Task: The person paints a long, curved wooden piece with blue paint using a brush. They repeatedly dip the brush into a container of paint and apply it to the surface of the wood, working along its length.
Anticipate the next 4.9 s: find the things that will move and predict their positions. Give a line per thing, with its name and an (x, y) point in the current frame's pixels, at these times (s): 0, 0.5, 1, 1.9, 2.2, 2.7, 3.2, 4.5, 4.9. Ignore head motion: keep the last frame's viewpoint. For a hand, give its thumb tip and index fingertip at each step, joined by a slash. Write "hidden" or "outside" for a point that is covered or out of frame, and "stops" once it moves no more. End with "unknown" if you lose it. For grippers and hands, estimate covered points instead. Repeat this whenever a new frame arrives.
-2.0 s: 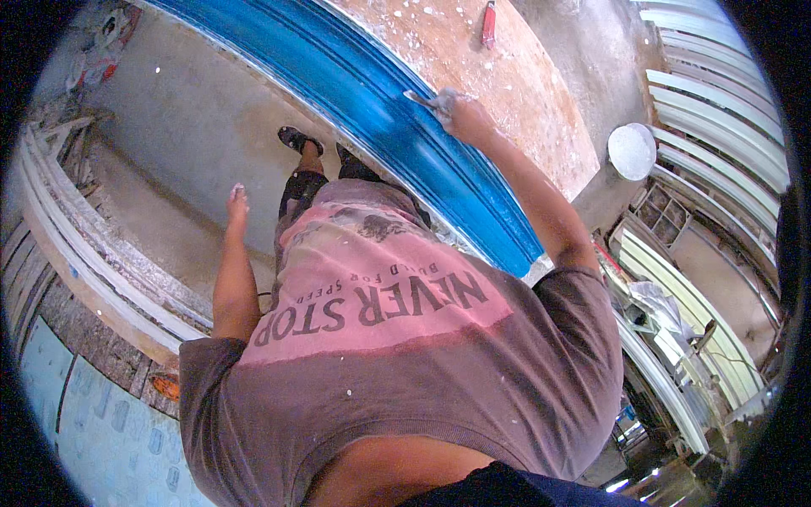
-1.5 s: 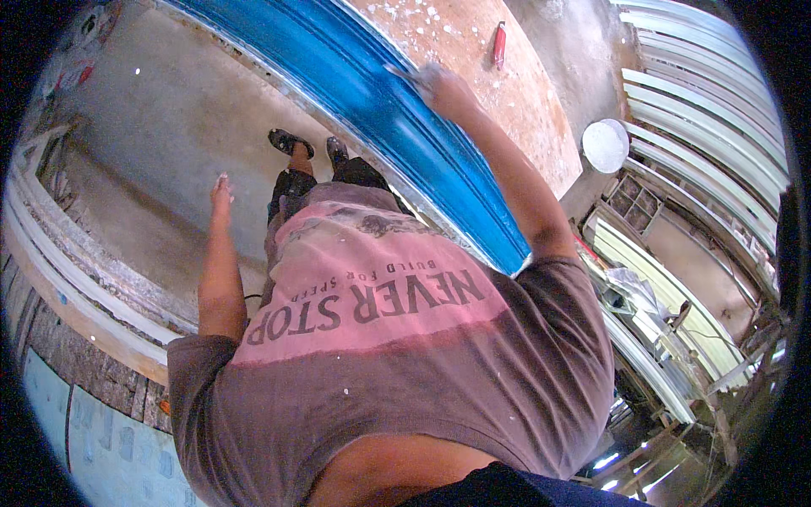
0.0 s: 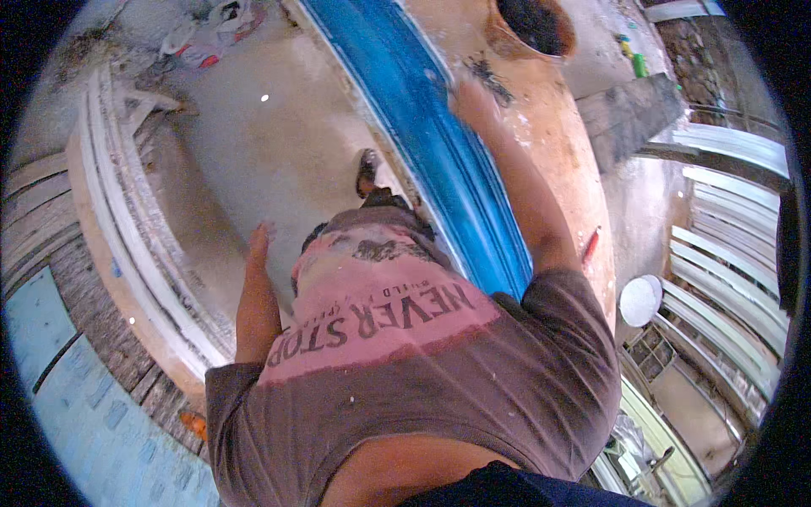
small metal scraper: (437, 81) (411, 51) outside outside outside outside outside outside hidden
left hand: (266, 221)/(271, 217) (252, 198)/(255, 199) (220, 119)/(226, 121) (194, 111)/(201, 111) (184, 95)/(190, 98) (181, 59)/(186, 62) outside outside (401, 92)/(413, 68)
right hand: (452, 93)/(458, 88) (426, 71)/(426, 66) outside outside outside outside outside (255, 174)/(263, 181) (242, 211)/(246, 216)

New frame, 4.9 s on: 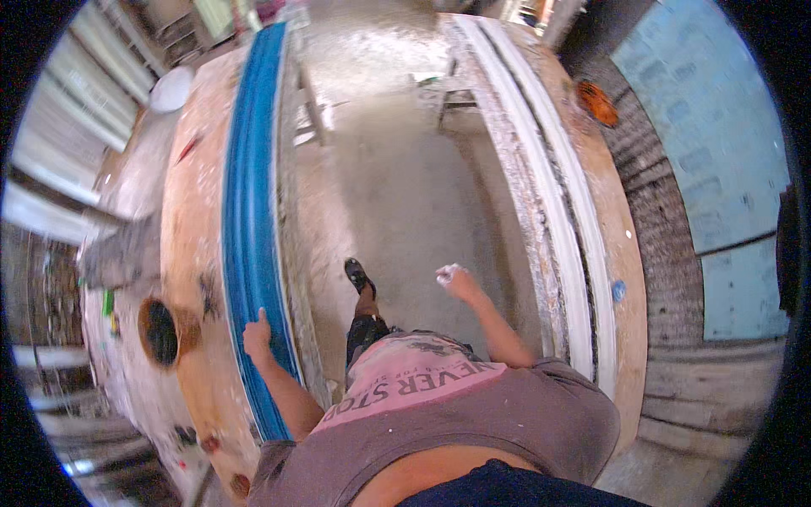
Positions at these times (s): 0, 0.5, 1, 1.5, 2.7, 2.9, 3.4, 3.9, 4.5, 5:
long paintbrush with yellow bristles: hidden hidden hidden hidden hidden hidden hidden (575, 76) (561, 85) (593, 62)
left hand: (262, 310)/(252, 329) (259, 175)/(242, 187) (266, 133)/(250, 131) (277, 242)/(286, 252) (472, 267)/(473, 265) (423, 250)/(422, 248) (467, 284)/(461, 280) (460, 163)/(459, 166) (412, 121)/(410, 127) (423, 124)/(420, 129)
right hand: (438, 278)/(439, 272) (444, 205)/(445, 201) (459, 177)/(460, 180) (384, 64)/(389, 66) (388, 447)/(397, 452) (389, 471)/(393, 477) (448, 407)/(454, 409) (535, 187)/(540, 181) (547, 101)/(553, 106) (585, 89)/(586, 91)

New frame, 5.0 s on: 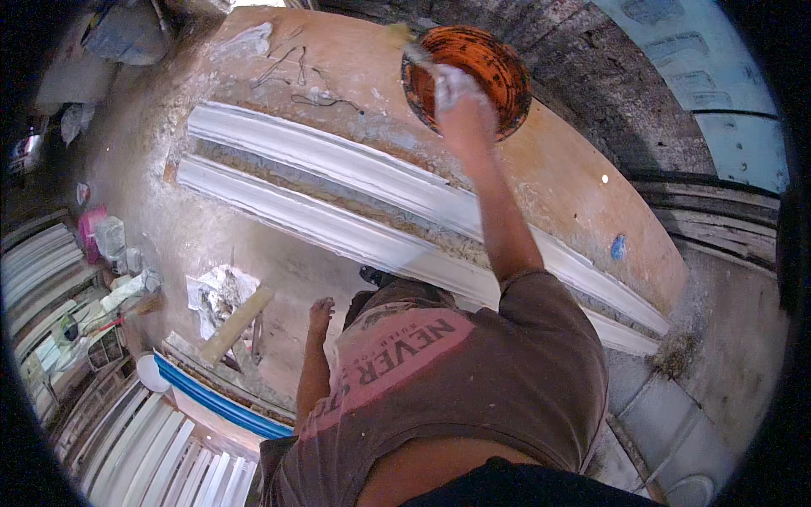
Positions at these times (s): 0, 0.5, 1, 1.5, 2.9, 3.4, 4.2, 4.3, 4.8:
long paintbrush with yellow bristles: (417, 55) (476, 87) (477, 93) (484, 74) (524, 63) (489, 108) (477, 97) (490, 141) outside
orange bucket with black streaks: (465, 84) (465, 84) (465, 84) (465, 84) (463, 85) (461, 106) (434, 137) (475, 149) (475, 149)
left hand: (331, 301)/(333, 299) (322, 276)/(324, 274) (324, 214)/(313, 208) (324, 182)/(305, 173) (424, 126)/(419, 126) (428, 136)/(430, 143) (430, 193)/(419, 164) (389, 233)/(385, 209) (417, 451)/(412, 446)
right hand: (437, 87)/(439, 77) (472, 99)/(473, 91) (473, 100)/(470, 96) (479, 113)/(477, 104) (520, 115)/(521, 89) (505, 128)/(507, 106) (488, 112)/(511, 104) (478, 122)/(501, 107) (380, 472)/(371, 471)

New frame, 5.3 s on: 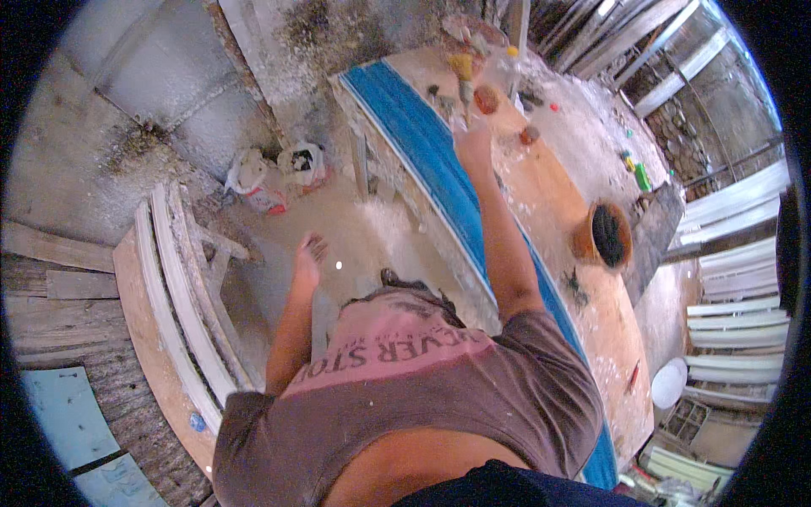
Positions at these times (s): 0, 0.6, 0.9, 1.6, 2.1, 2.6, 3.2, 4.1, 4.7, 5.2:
long paintbrush with yellow bristles: (465, 86) (544, 102) (589, 138) (640, 298) (614, 392) (650, 434) (621, 477) (602, 498) (637, 475) (652, 483)
worn brush with red-tipped handle: hidden hidden hidden (618, 436) (618, 436) (618, 436) (618, 436) (618, 439) (628, 445) (637, 450)
left hand: (307, 237)/(316, 235) (310, 318)/(319, 314) (329, 355)/(339, 350) (417, 433)/(421, 426) (448, 459)/(453, 455) (508, 478)/(508, 477) (558, 471)/(555, 469) (611, 433)/(619, 426) (598, 443)/(599, 433) (524, 474)/(517, 467)
right hand: (455, 117)/(458, 120) (492, 127)/(489, 134) (544, 178)/(544, 180) (614, 322)/(608, 320) (623, 395)/(623, 393) (636, 452)/(632, 451) (621, 487)/(621, 489) outside (636, 487)/(636, 487) (629, 481)/(627, 482)

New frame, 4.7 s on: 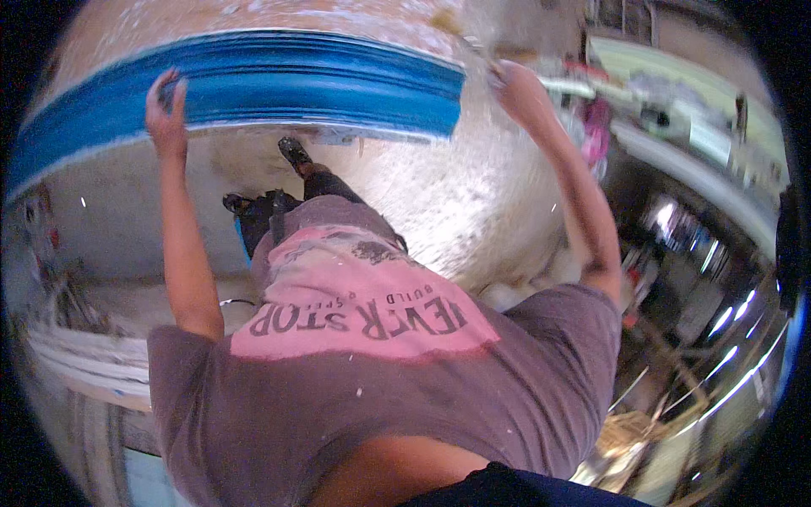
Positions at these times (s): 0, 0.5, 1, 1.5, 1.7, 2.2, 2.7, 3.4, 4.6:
long paintbrush with yellow bristles: (466, 41) (507, 29) (157, 45) hidden hidden hidden (163, 424) (231, 415) (234, 415)
worn brush with red-tipped handle: (323, 5) outside hidden hidden hidden hidden hidden hidden hidden
left hand: (180, 88)/(170, 78) (145, 234)/(145, 228) (160, 259)/(161, 248) (166, 365)/(166, 358) (177, 372)/(176, 367) (181, 384)/(182, 385) (232, 391)/(242, 399) (233, 387)/(250, 396) (249, 415)/(257, 409)
right hand: (497, 71)/(503, 70) (393, 59)/(406, 65) (198, 49)/(203, 45) unknown

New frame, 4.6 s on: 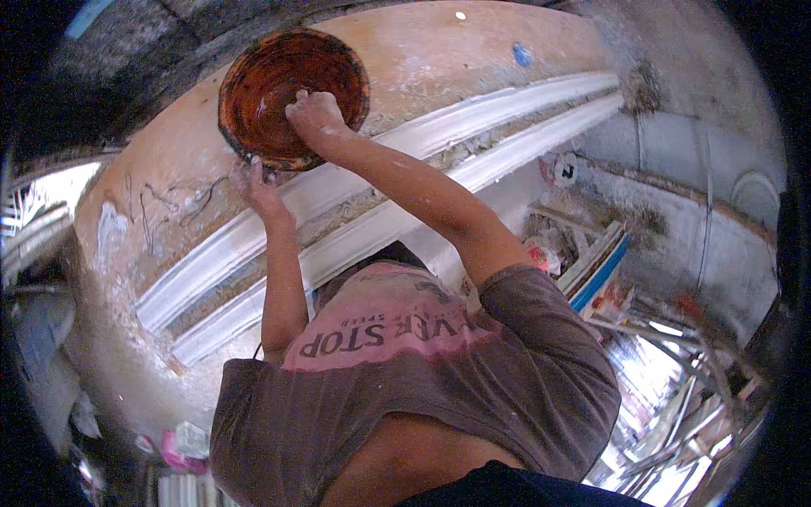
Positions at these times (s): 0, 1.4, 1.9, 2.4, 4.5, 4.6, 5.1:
long paintbrush with yellow bristles: (291, 104) (498, 128) (636, 319) (646, 301) (537, 410) (523, 417) (473, 440)
orange bucket with black streaks: (294, 100) (320, 104) (305, 98) stops
left hand: (261, 158)/(244, 156) (337, 164)/(317, 158) (545, 194)/(543, 187) (499, 186)/(490, 186) (476, 304)/(470, 301) (446, 279)/(438, 275) (395, 301)/(393, 297)
right hand: (303, 117)/(301, 110) (492, 164)/(490, 160) (629, 308)/(625, 306) (639, 288)/(635, 289) (534, 405)/(528, 404) (522, 415)/(517, 414) (466, 443)/(461, 440)

